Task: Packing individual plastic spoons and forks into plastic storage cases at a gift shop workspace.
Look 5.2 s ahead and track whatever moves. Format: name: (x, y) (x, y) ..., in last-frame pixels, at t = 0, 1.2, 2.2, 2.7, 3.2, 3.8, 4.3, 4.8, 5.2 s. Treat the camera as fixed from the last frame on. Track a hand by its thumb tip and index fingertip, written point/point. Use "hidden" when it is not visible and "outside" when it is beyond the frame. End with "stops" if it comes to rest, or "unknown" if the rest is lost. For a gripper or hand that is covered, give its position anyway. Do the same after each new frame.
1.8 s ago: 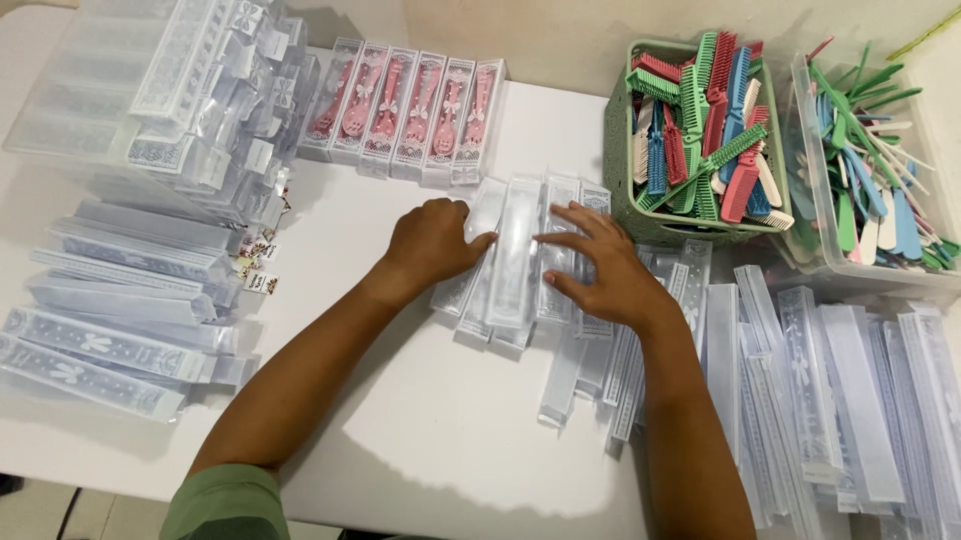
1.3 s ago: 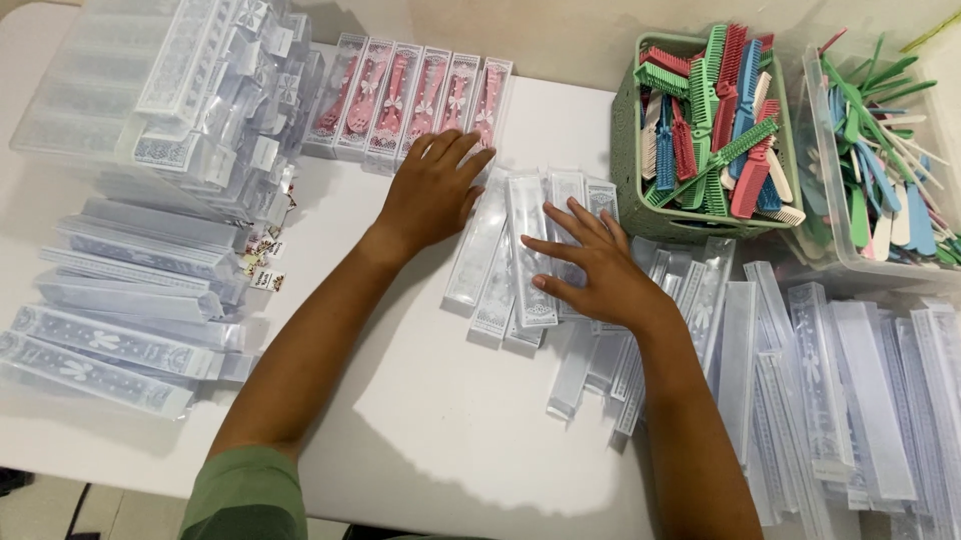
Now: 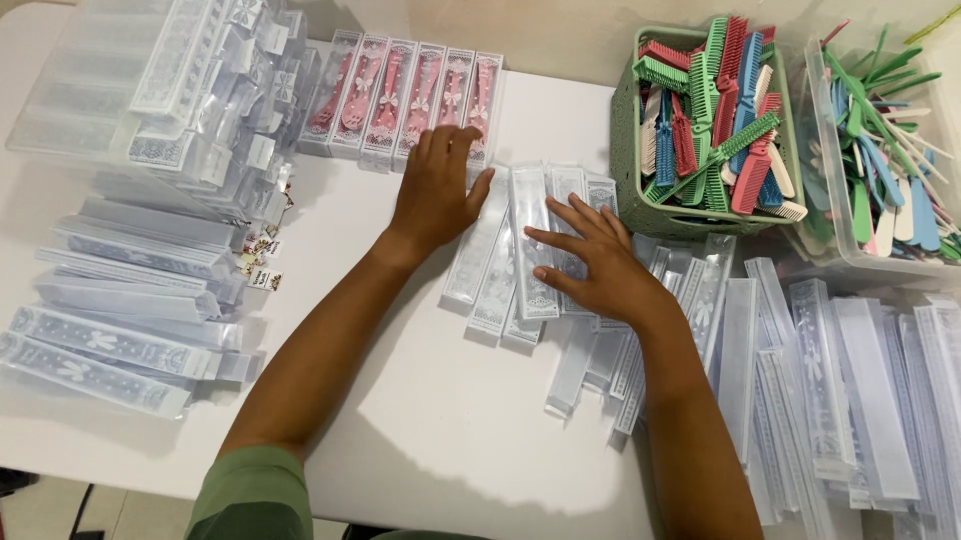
clear plastic cutlery case: (473, 245) (500, 191) (519, 201) (519, 196) (507, 186) (507, 188) (505, 188) (509, 184) (506, 177)
green plastic fork: hidden hidden hidden hidden hidden hidden hidden (867, 89) (750, 143)
left hand: (493, 179)/(478, 126) (519, 197)/(509, 145) (538, 227)/(539, 182) (536, 217)/(539, 178) (522, 201)/(523, 167) (524, 205)/(523, 169) (520, 205)/(519, 169) (527, 205)/(524, 161) (522, 199)/(512, 150)
right hand: (534, 279)/(525, 238) (589, 214)/(586, 197) (589, 208)/(605, 206) (591, 210)/(599, 206) (862, 95)/(860, 78) outside (953, 97)/(910, 119) (873, 120)/(884, 121) (760, 134)/(823, 127)

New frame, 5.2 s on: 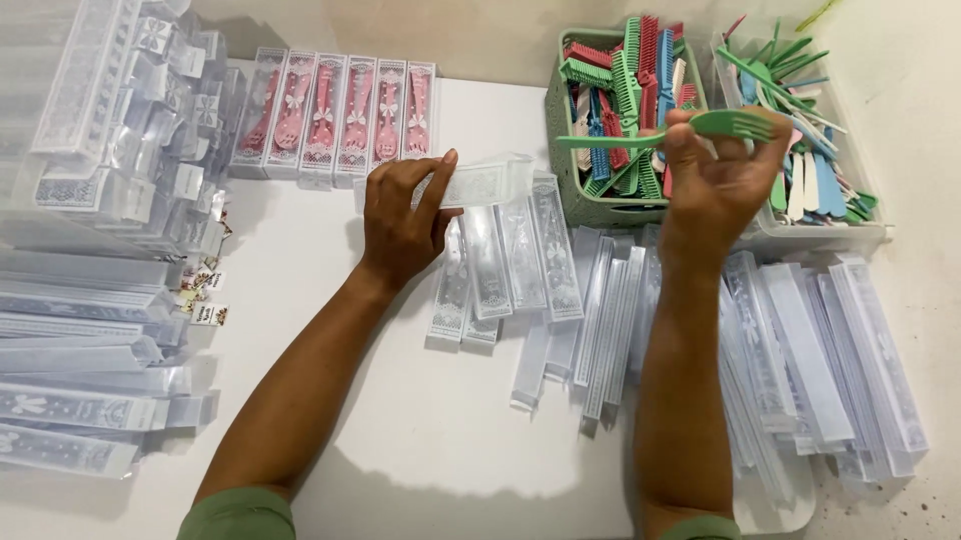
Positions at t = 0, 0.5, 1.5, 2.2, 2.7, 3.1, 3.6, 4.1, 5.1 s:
clear plastic cutlery case: (446, 185) (458, 192) (464, 200) (471, 188) (468, 185) (466, 181) (466, 191) stops
green plastic fork: (671, 135) (667, 163) (475, 204) (451, 201) (451, 199) (450, 196) (449, 204) stops
green plastic spoon: hidden hidden hidden hidden hidden hidden hidden (788, 55) (793, 33)
green plastic chopstick: hidden hidden hidden hidden (766, 61) (766, 61) (766, 61) (749, 39) (705, 41)
left hand: (466, 204)/(451, 156) (464, 221)/(454, 177) (459, 205)/(452, 182) (466, 206)/(453, 164) (465, 203)/(452, 162) (468, 200)/(451, 161) (465, 205)/(451, 168) stops
right hand: (679, 127)/(733, 116) (692, 161)/(719, 151) (532, 205)/(539, 151) (746, 68)/(737, 50) (783, 100)/(776, 91) (781, 102)/(784, 101) (809, 101)/(812, 92) (780, 96)/(786, 83) (799, 58)/(790, 34)

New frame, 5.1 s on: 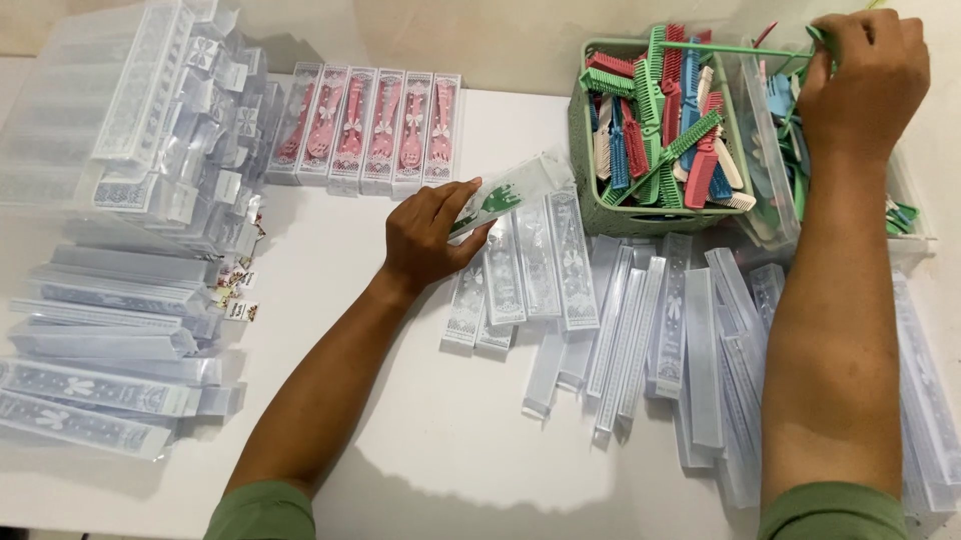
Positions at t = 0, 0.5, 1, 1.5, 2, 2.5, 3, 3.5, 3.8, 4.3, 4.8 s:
green plastic spoon: (821, 40) (714, 123) (677, 159) (661, 164) (601, 168) (518, 189) (489, 208) (482, 196) (488, 202) stops
green plastic chopstick: (728, 50) (675, 52) (675, 52) (675, 52) (675, 52) (675, 52) (675, 52) (675, 52) (675, 52) (698, 51) (709, 97)
left hand: (486, 215)/(475, 178) (482, 205)/(473, 167) (484, 207)/(468, 167) (489, 213)/(474, 171) (488, 210)/(475, 171) (492, 217)/(482, 176) (498, 222)/(493, 182) (493, 212)/(476, 169) (496, 217)/(486, 176) stops
right hand: (827, 66)/(818, 42) (786, 110)/(826, 102) (737, 151)/(771, 145) (724, 156)/(756, 151) (662, 158)/(689, 151) (582, 182)/(588, 176) (583, 186)/(563, 196) (674, 142)/(662, 123) (716, 52)/(700, 34) (756, 70)/(739, 63) (667, 136)/(666, 137)

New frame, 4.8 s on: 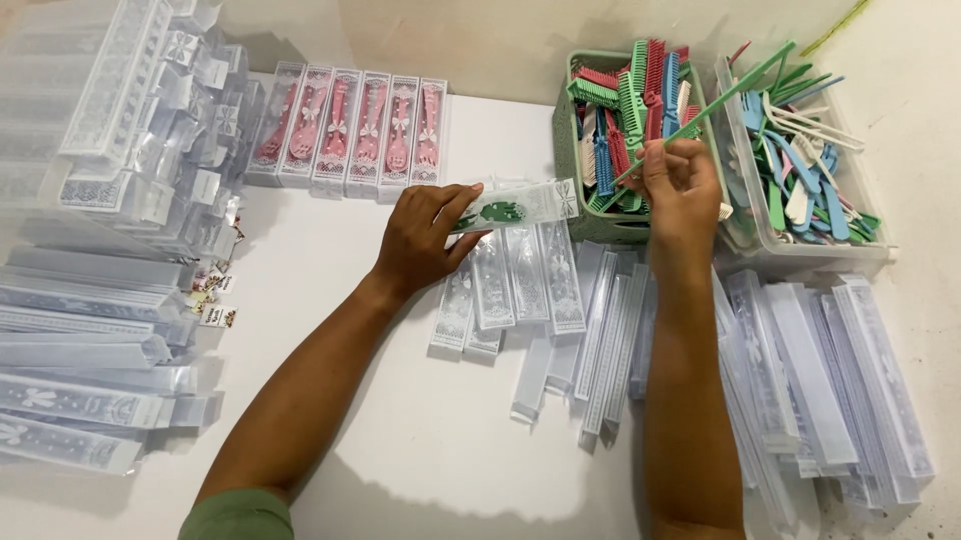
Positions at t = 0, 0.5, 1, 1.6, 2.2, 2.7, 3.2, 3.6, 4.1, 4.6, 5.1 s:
green plastic chopstick: (704, 112) (668, 183) (642, 195) (617, 204) (605, 203) (525, 203) (498, 206) (492, 208) stops
right hand: (655, 147)/(653, 148) (603, 197)/(611, 186) (608, 201)/(587, 213) (605, 201)/(631, 187) (626, 190)/(653, 173) (596, 199)/(619, 184) (602, 199)/(567, 205) (759, 139)/(744, 117) (756, 121)/(786, 128) (801, 140)/(816, 159) (809, 154)/(781, 130)

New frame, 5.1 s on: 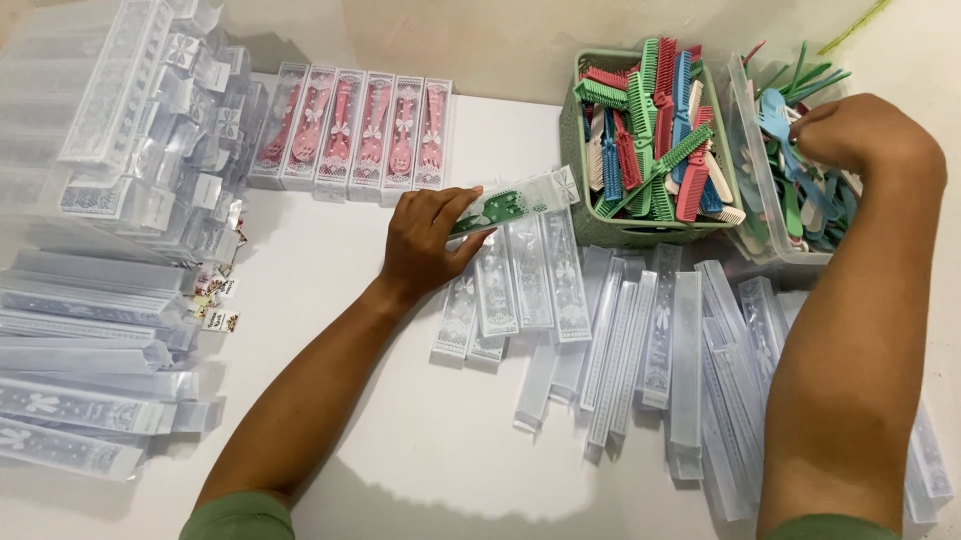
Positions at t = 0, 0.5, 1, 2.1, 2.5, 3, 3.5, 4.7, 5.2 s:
green plastic chopstick: hidden hidden (846, 84) (661, 164) (591, 187) (512, 205) (494, 214) stops
right hand: (824, 154)/(794, 129) (764, 125)/(785, 121) (812, 118)/(826, 79) (637, 169)/(641, 160) (620, 162)/(599, 165) (589, 196)/(591, 190) (602, 211)/(573, 203) (574, 223)/(568, 209) (573, 218)/(566, 205)

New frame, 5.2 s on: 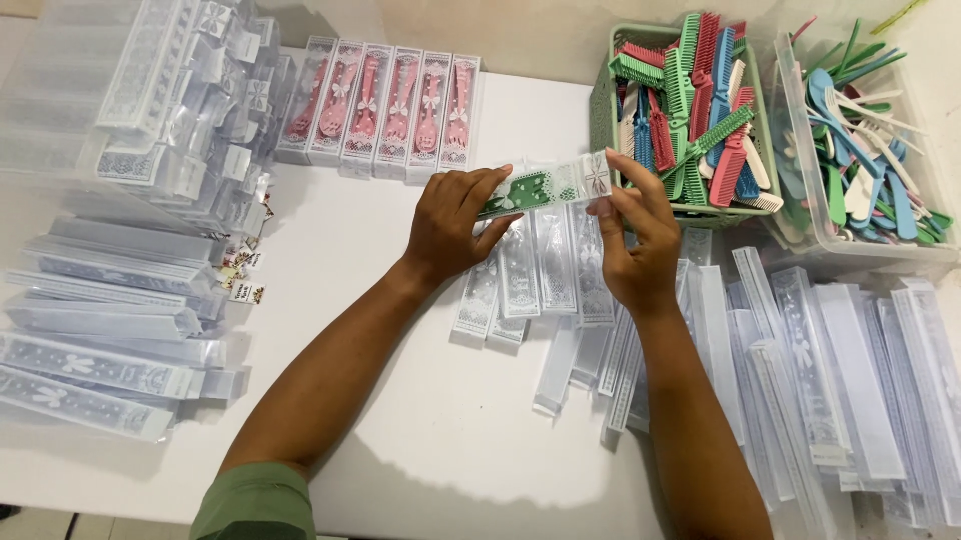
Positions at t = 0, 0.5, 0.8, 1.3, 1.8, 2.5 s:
clear plastic cutlery case: (518, 189) (516, 191) (516, 190) (520, 201) (522, 199) (537, 150)
green plastic fork: (502, 198) (501, 198) (500, 197) (505, 207) (507, 206) (535, 163)
green plastic spoon: (508, 195) (506, 195) (505, 194) (510, 205) (512, 203) (535, 160)
green plastic chopstick: (514, 195) (512, 195) (511, 194) (516, 205) (518, 203) (532, 157)
green plastic chopstick: (515, 192) (513, 194) (512, 193) (517, 204) (519, 202) (535, 155)
right hand: (601, 201)/(595, 186) (603, 211)/(599, 198) (599, 209)/(596, 202) (612, 197)/(622, 180) (618, 193)/(639, 172) (586, 222)/(587, 198)

